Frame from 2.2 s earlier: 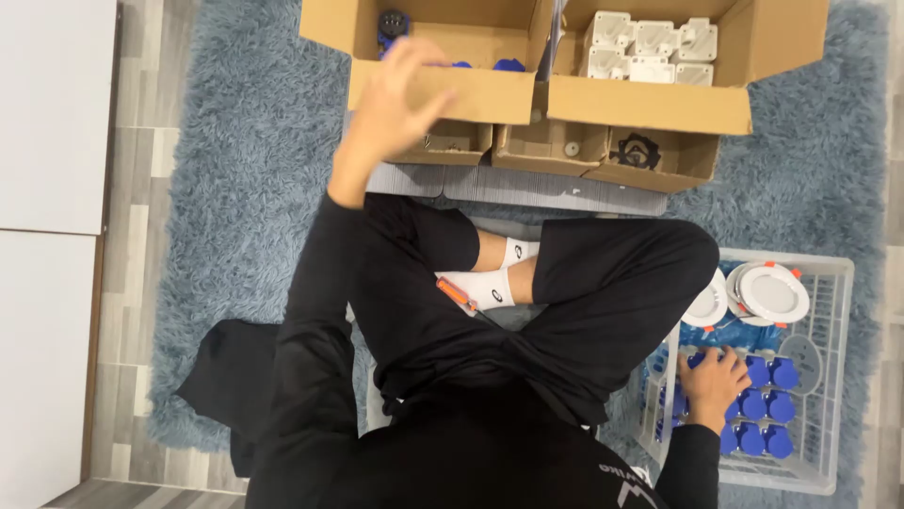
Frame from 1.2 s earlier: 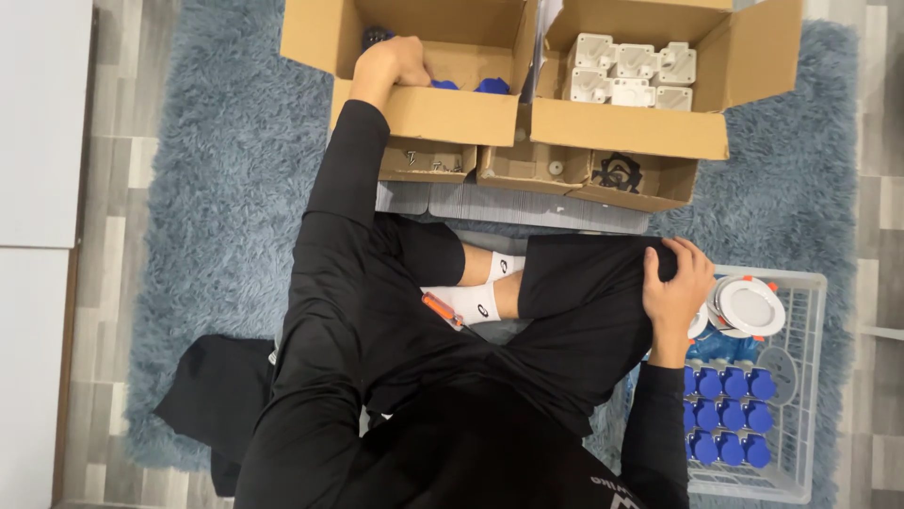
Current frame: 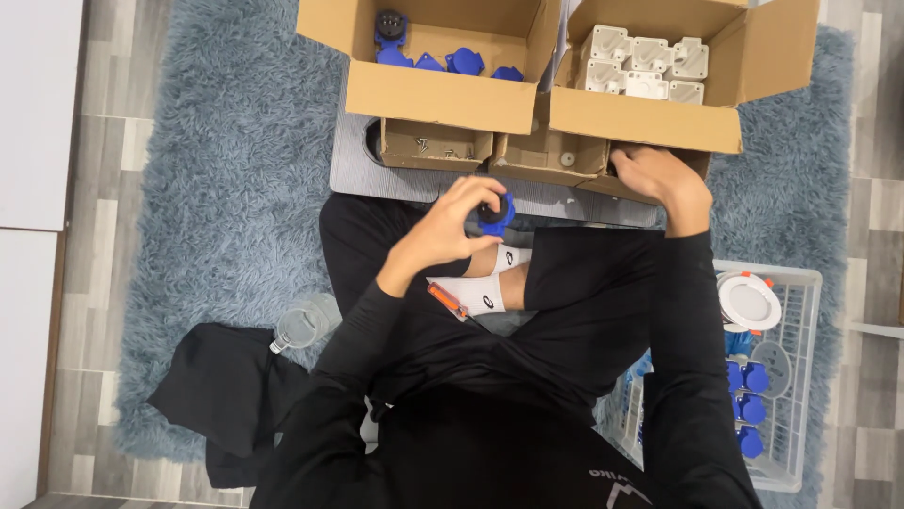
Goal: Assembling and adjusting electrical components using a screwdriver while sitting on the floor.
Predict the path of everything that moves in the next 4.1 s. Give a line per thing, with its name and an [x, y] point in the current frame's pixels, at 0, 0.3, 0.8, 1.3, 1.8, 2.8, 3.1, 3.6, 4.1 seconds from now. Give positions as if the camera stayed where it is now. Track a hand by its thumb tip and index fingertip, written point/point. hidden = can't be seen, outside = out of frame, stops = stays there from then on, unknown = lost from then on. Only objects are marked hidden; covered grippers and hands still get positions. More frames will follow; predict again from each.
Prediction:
blue socket with flip lid: [494, 213] [502, 215] [501, 210] [504, 207] [505, 205] [508, 196] [507, 185] stops
black rubber gasket: hidden hidden hidden hidden [657, 170] [585, 189] [543, 207] [528, 207] [528, 209]
left hand: [502, 243]/[496, 213] [505, 238]/[506, 214] [500, 224]/[509, 214] [506, 227]/[510, 213] [509, 224]/[513, 210] [521, 216]/[521, 193] [524, 215]/[526, 195] [516, 210]/[526, 198] [517, 212]/[528, 201]
right hand: [615, 157]/[623, 168] [607, 154]/[628, 158] [619, 178]/[635, 167] [634, 170]/[633, 157] [648, 165]/[646, 159] [603, 195]/[608, 185] [560, 209]/[565, 198] [537, 208]/[538, 203] [529, 213]/[534, 199]

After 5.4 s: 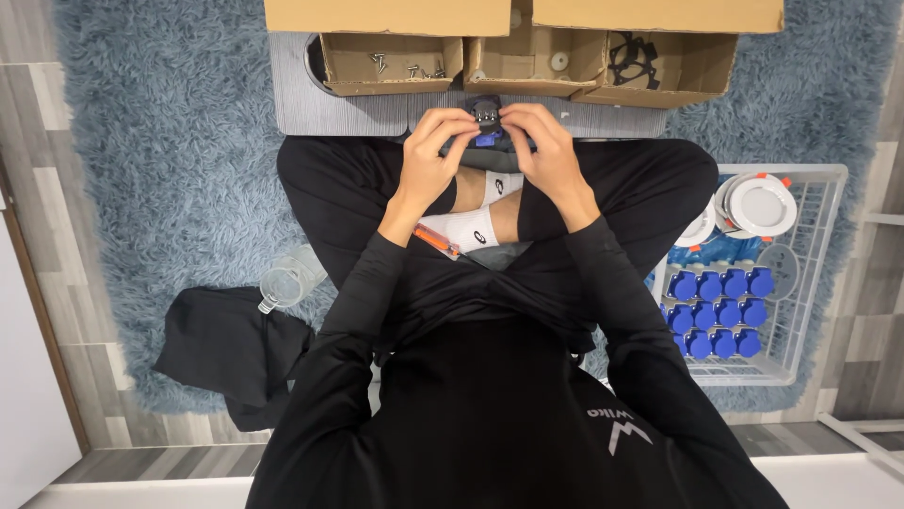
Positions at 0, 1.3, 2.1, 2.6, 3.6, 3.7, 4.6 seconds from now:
left hand: [474, 127]/[478, 128] [470, 127]/[469, 130] [474, 141]/[469, 138] [494, 152]/[459, 119] [494, 148]/[457, 113] stops
right hand: [506, 121]/[501, 120] [504, 127]/[500, 129] [511, 133]/[502, 133] [504, 140]/[497, 133] [500, 133]/[495, 129] [500, 133]/[494, 130] [513, 119]/[510, 116]

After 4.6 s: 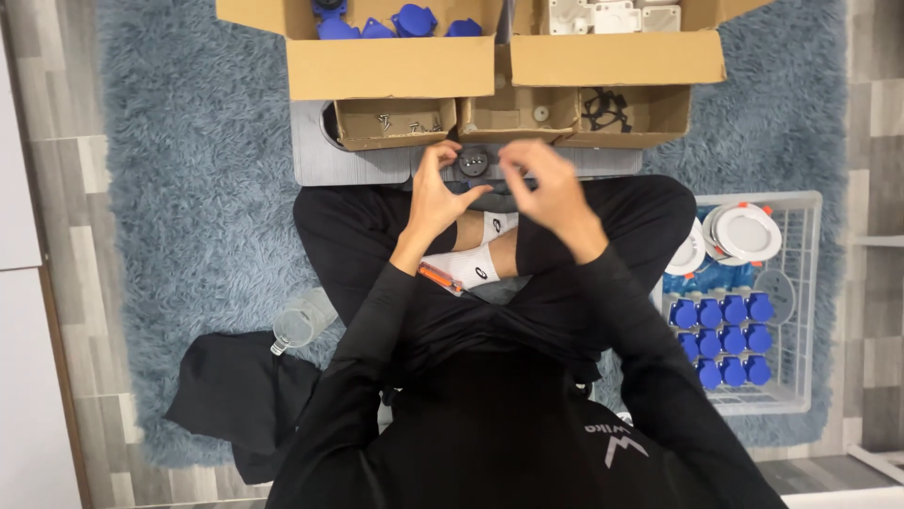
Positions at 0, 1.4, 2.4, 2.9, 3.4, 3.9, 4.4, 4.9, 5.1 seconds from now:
blue socket with flip lid: [473, 165] [455, 188] [478, 206] [492, 212] [496, 214] [495, 213] [492, 211] [482, 212] [468, 207]
white plastic socket housing: [569, 7] outside [510, 205] [510, 211] [512, 214] [509, 211] [508, 211] [485, 203] [476, 197]
left hand: [489, 188]/[453, 157] [466, 210]/[454, 170] [489, 229]/[479, 183] [491, 237]/[484, 193] [496, 234]/[492, 195] [497, 235]/[493, 196] [494, 234]/[487, 195] [486, 216]/[482, 178] [484, 210]/[475, 174]
right hand: [503, 161]/[500, 158] outside [490, 231]/[499, 182] [487, 230]/[494, 183] [486, 231]/[492, 188] [485, 230]/[495, 186] [482, 231]/[495, 186] [476, 231]/[483, 189] [473, 234]/[477, 180]

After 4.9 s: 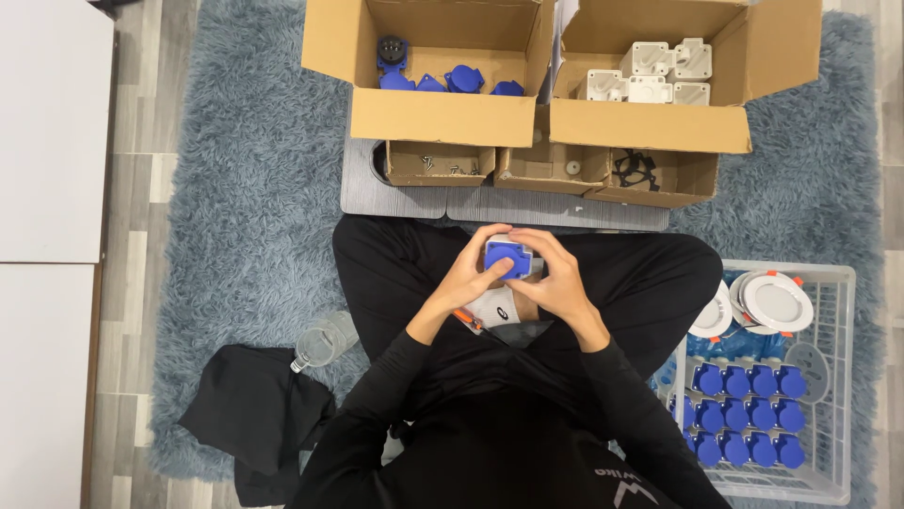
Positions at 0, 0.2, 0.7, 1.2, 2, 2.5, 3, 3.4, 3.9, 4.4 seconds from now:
blue socket with flip lid: [507, 259] [494, 253] [481, 250] [480, 250] [481, 250] [478, 249] [472, 248] [477, 251] [486, 255] [499, 270]
white plastic socket housing: [511, 250] [503, 245] [491, 242] [490, 242] [491, 243] [490, 242] [483, 239] [487, 241] [490, 239] [499, 250]
small white round cap: hidden hidden hidden hidden [546, 159] [545, 167] [507, 247] [509, 251] [514, 253] [521, 255]
left hand: [511, 263]/[510, 228] [510, 257]/[503, 224] [496, 246]/[492, 225] [494, 243]/[491, 225] [494, 244]/[491, 226] [491, 241]/[488, 225] [484, 238]/[482, 221] [492, 243]/[488, 224] [506, 256]/[496, 229] [520, 277]/[502, 238]
right hand: [500, 276]/[510, 237] [497, 278]/[505, 228] [520, 160]/[530, 164] [520, 148]/[542, 162] [555, 177]/[556, 165] [546, 169]/[538, 159] [512, 255]/[508, 239] [510, 257]/[510, 246] [514, 258]/[514, 249] [517, 257]/[519, 250]

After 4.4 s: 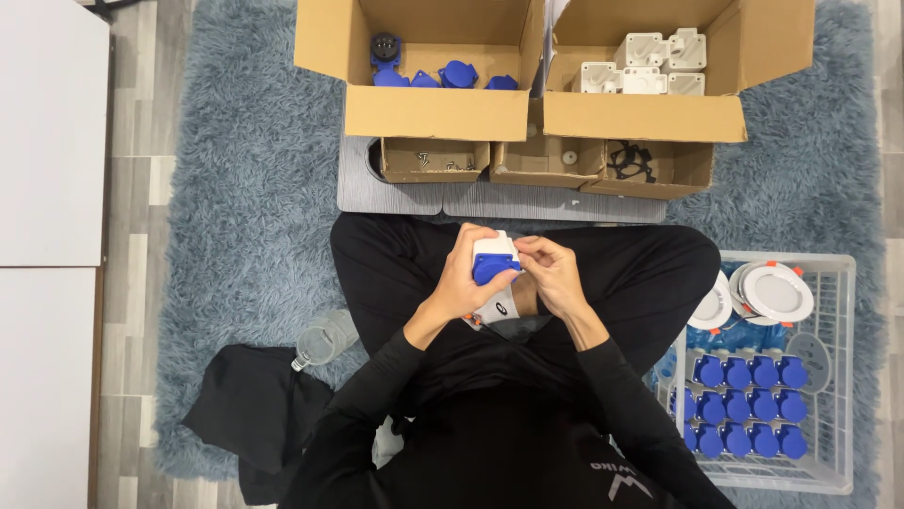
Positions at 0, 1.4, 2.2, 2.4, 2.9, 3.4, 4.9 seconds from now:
blue socket with flip lid: [494, 267] [511, 285] [491, 254] [493, 254] [494, 238] [482, 213] [493, 197]
white plastic socket housing: [494, 247] [511, 263] [492, 236] [495, 235] [500, 225] [485, 211] [490, 205]
small white round cap: [517, 252] hidden [517, 241] [518, 239] [520, 225] [506, 201] hidden
orange-handled screwdriver: [472, 321] [472, 321] [472, 321] [466, 318] [453, 310] [502, 292] [489, 160]
left hand: [516, 274]/[497, 235] [529, 293]/[517, 251] [514, 263]/[496, 227] [525, 277]/[497, 225] [517, 255]/[498, 209] [506, 227]/[482, 194] [517, 218]/[481, 184]
right hand: [513, 254]/[515, 247] [525, 235]/[511, 270] [467, 307]/[474, 291] [467, 315]/[474, 297] [460, 320]/[460, 303] [507, 296]/[506, 277] [492, 161]/[509, 148]

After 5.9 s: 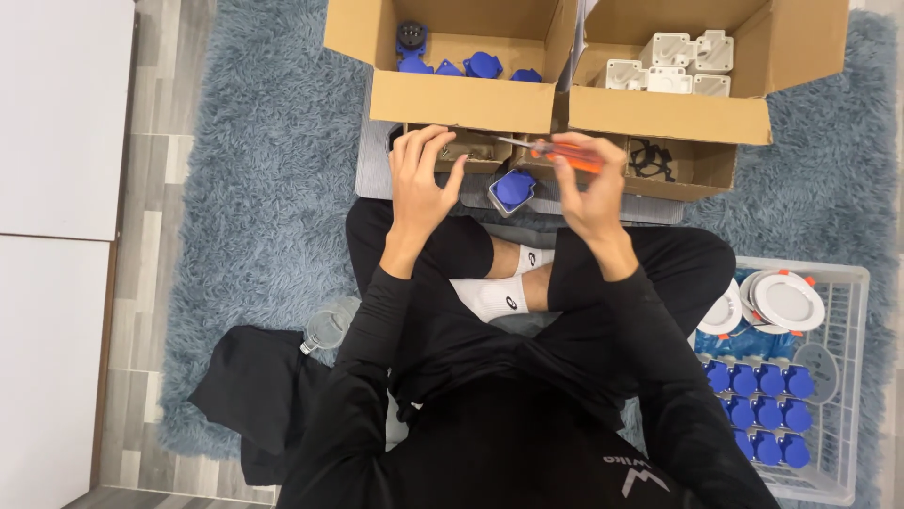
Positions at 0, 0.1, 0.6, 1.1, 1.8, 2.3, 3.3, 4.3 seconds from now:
orange-handled screwdriver: [568, 156] [585, 158] [610, 161] [616, 161] [634, 152] [650, 131] [577, 131] [576, 135]
small metal screw: hidden hidden [469, 150] [470, 151] [483, 159] [528, 187] hidden hidden
left hand: [467, 155]/[455, 135] [468, 153]/[456, 131] [470, 154]/[469, 142] [469, 153]/[473, 144] [476, 161]/[489, 153] [522, 211]/[519, 170] [516, 213]/[514, 183] [516, 211]/[513, 182]
right hand: [560, 155]/[580, 140] [578, 157]/[600, 142] [616, 154]/[641, 137] [622, 153]/[647, 136] [635, 147]/[672, 110] [641, 130]/[697, 85] [551, 148]/[577, 89] [543, 142]/[574, 83]

